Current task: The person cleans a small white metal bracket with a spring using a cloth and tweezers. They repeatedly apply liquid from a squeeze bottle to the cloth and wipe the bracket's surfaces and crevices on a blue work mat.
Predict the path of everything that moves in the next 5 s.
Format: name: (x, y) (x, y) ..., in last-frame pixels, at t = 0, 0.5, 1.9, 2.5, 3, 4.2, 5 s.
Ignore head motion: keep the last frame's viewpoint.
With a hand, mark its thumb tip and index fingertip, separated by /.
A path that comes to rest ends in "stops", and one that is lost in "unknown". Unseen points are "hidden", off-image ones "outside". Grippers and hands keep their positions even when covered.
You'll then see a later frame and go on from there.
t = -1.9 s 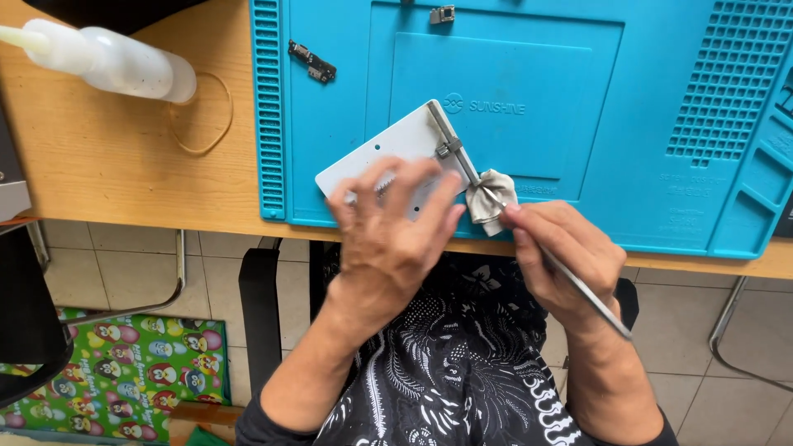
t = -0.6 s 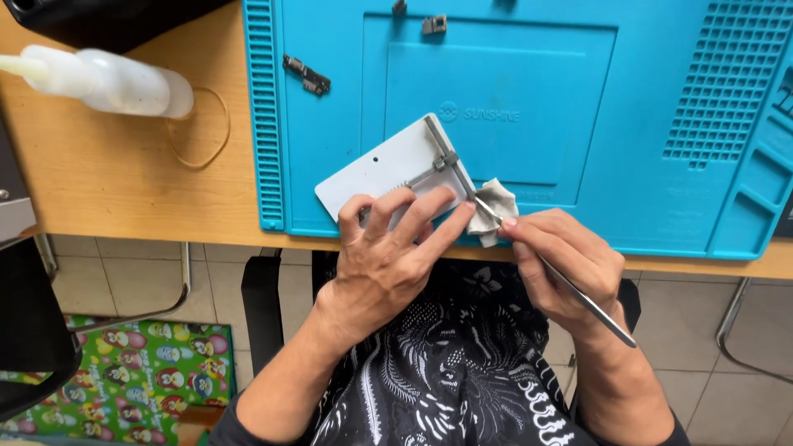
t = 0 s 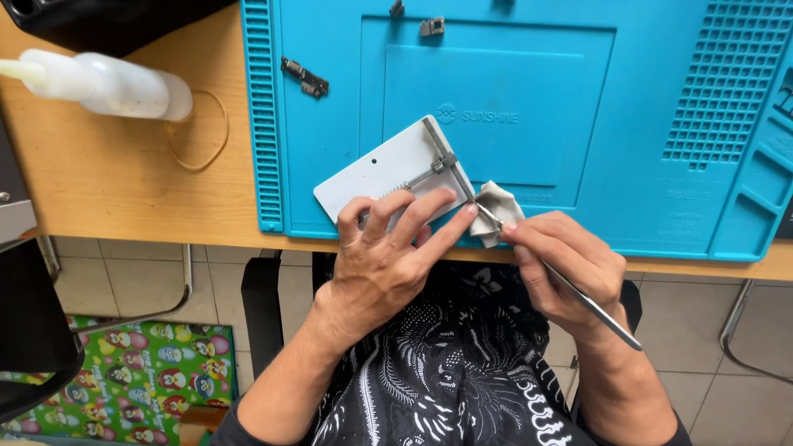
metal tweezers: (559, 275) (556, 276) (548, 270) (554, 268) (560, 268) (579, 252) (617, 294)
left hand: (413, 215)/(472, 209) (419, 216)/(463, 208) (444, 227)/(464, 200) (452, 223)/(462, 205) (449, 222)/(460, 204) (407, 220)/(402, 194) (482, 207)/(488, 202)
right hand: (517, 243)/(507, 232) (515, 242)/(506, 231) (512, 237)/(502, 228) (516, 237)/(506, 225) (521, 234)/(512, 227) (525, 228)/(516, 216) (602, 282)/(605, 261)

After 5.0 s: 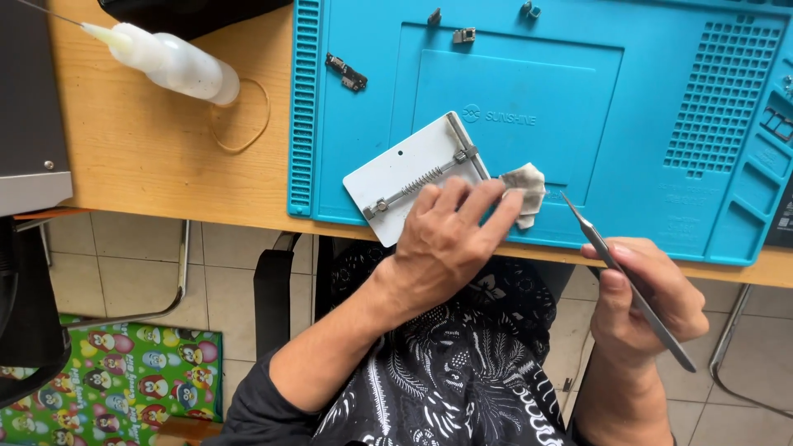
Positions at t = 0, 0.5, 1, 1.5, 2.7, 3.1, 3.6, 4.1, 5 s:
crumpled white cloth: (523, 193) (490, 193) (481, 183) (482, 182) (484, 179) (486, 177) (507, 201) (512, 194) (516, 185)
metal tweezers: (626, 280) (516, 255) (520, 243) (518, 245) (496, 250) (491, 246) (535, 262) (561, 256) (576, 242)
left hand: (503, 195)/(509, 191) (458, 200)/(466, 198) (444, 198)/(430, 150) (445, 199)/(434, 148) (441, 200)/(456, 176) (448, 210)/(453, 176) (432, 217)/(481, 187) (416, 191)/(429, 166) (506, 206)/(487, 182)
right hand: (612, 268)/(615, 250) (493, 230)/(485, 219) (501, 218)/(497, 206) (497, 214)/(490, 201) (483, 221)/(480, 209) (479, 222)/(476, 213) (521, 246)/(521, 234) (536, 237)/(535, 238) (550, 227)/(549, 220)

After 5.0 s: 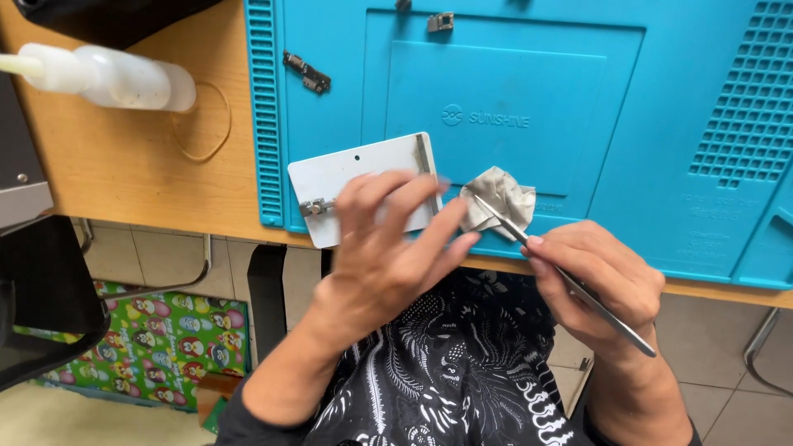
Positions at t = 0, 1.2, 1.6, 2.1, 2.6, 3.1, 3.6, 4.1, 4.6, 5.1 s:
crumpled white cloth: (498, 202) (453, 169) (454, 162) (454, 163) (460, 170) (463, 156) (470, 127) (463, 128) (448, 115) (451, 110)
metal tweezers: (561, 271) (516, 236) (513, 246) (513, 245) (546, 240) (534, 232) (575, 209) (518, 202) (505, 206) (518, 198)
left hand: (483, 228)/(460, 202) (374, 194)/(355, 163) (373, 193)/(356, 163) (370, 191)/(354, 160) (373, 191)/(354, 160) (373, 192)/(355, 159) (367, 200)/(340, 172) (391, 211)/(356, 174) (388, 207)/(361, 171) (388, 207)/(361, 170)
right hand: (534, 251)/(533, 244) (484, 222)/(472, 205) (484, 223)/(471, 209) (486, 227)/(475, 213) (508, 227)/(499, 213) (502, 221)/(492, 206) (557, 212)/(545, 186) (493, 206)/(484, 191) (481, 197)/(459, 187) (491, 191)/(478, 180)

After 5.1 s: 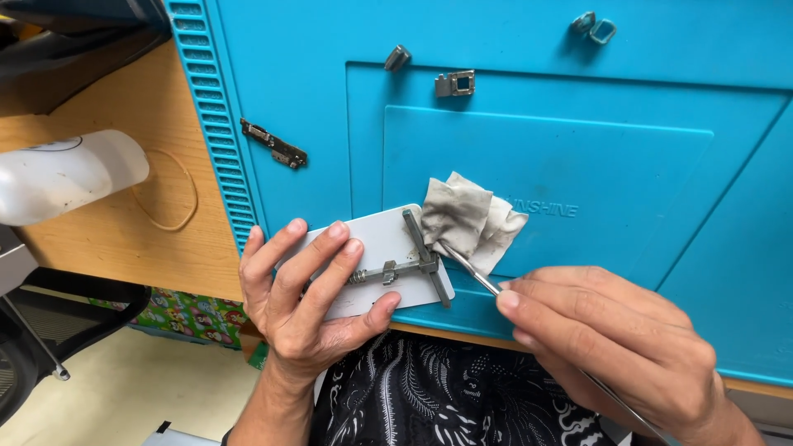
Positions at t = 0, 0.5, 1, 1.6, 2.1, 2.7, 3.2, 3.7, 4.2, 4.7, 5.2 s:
crumpled white cloth: (471, 222) (471, 229) (474, 243) (468, 264) (497, 269) (497, 292) (478, 302) (480, 309) (507, 308) (522, 307) (509, 294)
metal tweezers: (558, 348) (553, 353) (604, 366) (601, 382) (664, 358) (688, 435) (653, 427) (531, 316) (561, 319) (574, 320) (589, 403)
translucent squeeze bottle with needle tip: (59, 177) (59, 177) (59, 177) (59, 177) (77, 155) (266, 210) (259, 208) (267, 198) (330, 130) (389, 119) (133, 181)
left hand: (394, 293)/(360, 247) (397, 291)/(360, 248) (395, 288)/(358, 247) (395, 291)/(357, 248) (97, 238)/outside (227, 221)/(273, 226) (228, 218)/(240, 220) (241, 201)/(281, 202) (263, 126)/(391, 156) (371, 109)/(455, 164) (145, 179)/(97, 158)
right hand: (520, 327)/(505, 306) (518, 337)/(504, 314) (556, 343)/(536, 320) (524, 331)/(516, 313) (623, 330)/(615, 289) (656, 414)/(642, 356) (610, 415)/(578, 346) (500, 297)/(490, 302) (537, 310)/(522, 304) (551, 316)/(533, 304) (556, 382)/(551, 356)

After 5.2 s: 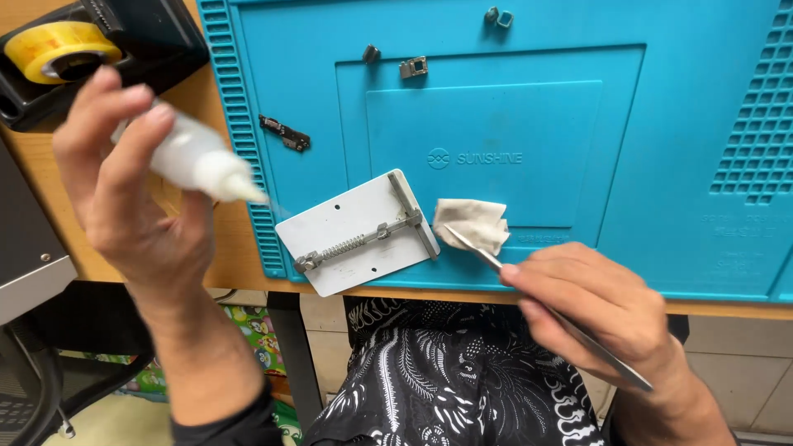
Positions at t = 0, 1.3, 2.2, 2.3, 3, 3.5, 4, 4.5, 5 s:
white metal bracket with spring: (358, 233) (358, 233) (353, 229) (354, 228) (353, 228) (352, 228) (353, 228) (355, 235) (417, 242)
crumpled white cloth: (471, 225) (447, 212) (440, 212) (442, 217) (422, 206) (418, 199) (435, 227) (535, 174) (512, 228)
metal tweezers: (548, 307) (512, 285) (532, 273) (539, 288) (463, 197) (448, 191) (472, 232) (635, 169) (543, 234)
translucent squeeze bottle with needle tip: (180, 149) (111, 186) stops
left hand: (190, 143)/(165, 113) (197, 256)/(118, 252) (355, 267)/(309, 201) (357, 268)/(311, 201) (357, 263)/(307, 200) (357, 265)/(309, 200) (358, 266)/(311, 201) (341, 259)/(331, 246) (406, 259)/(400, 252)
right hand: (521, 299)/(511, 273) (495, 286)/(478, 255) (500, 266)/(482, 249) (509, 279)/(493, 266) (445, 221)/(412, 223) (459, 209)/(416, 219) (468, 239)/(434, 246) (564, 191)/(565, 197) (507, 248)/(501, 236)

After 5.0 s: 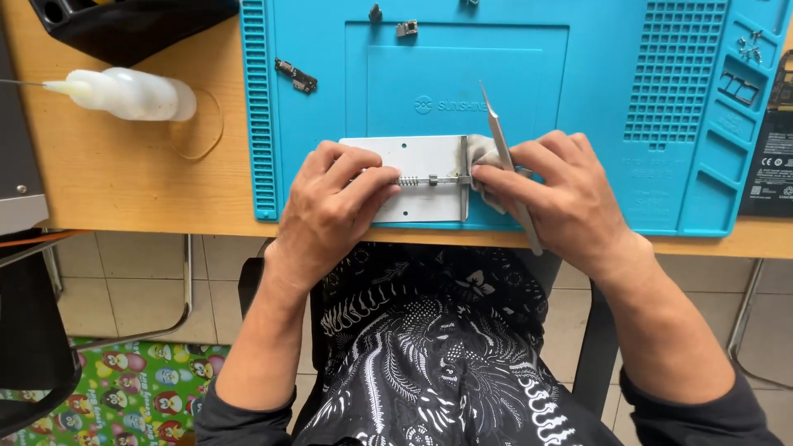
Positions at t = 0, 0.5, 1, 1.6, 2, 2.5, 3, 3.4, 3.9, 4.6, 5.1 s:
crumpled white cloth: (486, 161) (472, 137) (485, 161) (486, 152) (489, 145) (490, 142) (486, 145) (486, 148) (489, 151) (488, 158) (486, 160)
metal tweezers: (511, 168) (495, 131) (495, 167) (625, 179) (586, 178) (590, 172) (583, 178) (581, 187) (582, 172) (576, 184) (573, 174)
right hand: (481, 186)/(477, 171) (491, 132)/(471, 141) (504, 168)/(479, 167) (608, 184)/(603, 134) (536, 175)/(526, 161) (530, 171)/(517, 161) (572, 198)/(558, 173) (603, 193)/(574, 178) (609, 173)/(574, 163) (582, 179)/(561, 175) (576, 172)/(560, 169)

